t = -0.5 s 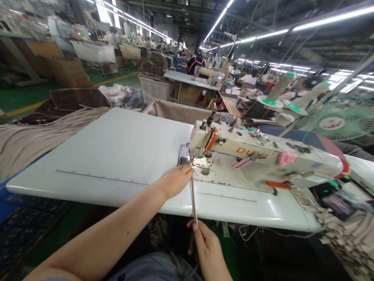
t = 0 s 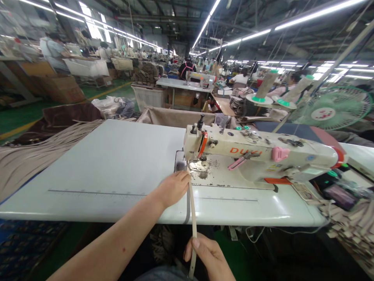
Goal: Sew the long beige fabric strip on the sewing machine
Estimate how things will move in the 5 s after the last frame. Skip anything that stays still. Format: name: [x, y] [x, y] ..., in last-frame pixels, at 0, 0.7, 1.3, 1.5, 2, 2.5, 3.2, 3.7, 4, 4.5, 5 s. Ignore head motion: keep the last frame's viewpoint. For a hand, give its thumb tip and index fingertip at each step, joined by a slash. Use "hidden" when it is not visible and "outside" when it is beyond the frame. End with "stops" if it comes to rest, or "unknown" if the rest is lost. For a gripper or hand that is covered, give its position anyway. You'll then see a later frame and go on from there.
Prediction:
right hand: [193, 234]/[185, 260] [189, 247]/[184, 265] [188, 236]/[185, 240] [188, 236]/[187, 232] [195, 232]/[186, 253] [192, 241]/[186, 264] [189, 245]/[187, 251] [192, 239]/[186, 252] [191, 241]/[186, 255] [190, 241]/[186, 258] [191, 242]/[186, 259]

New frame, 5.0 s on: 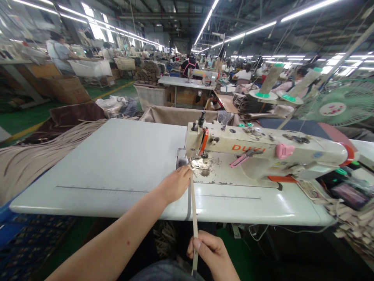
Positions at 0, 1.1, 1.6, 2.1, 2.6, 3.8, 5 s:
right hand: [192, 238]/[188, 255] [192, 234]/[187, 245] [193, 235]/[187, 249] [192, 236]/[188, 253] [191, 241]/[189, 250] [192, 233]/[187, 248] [191, 243]/[189, 255]

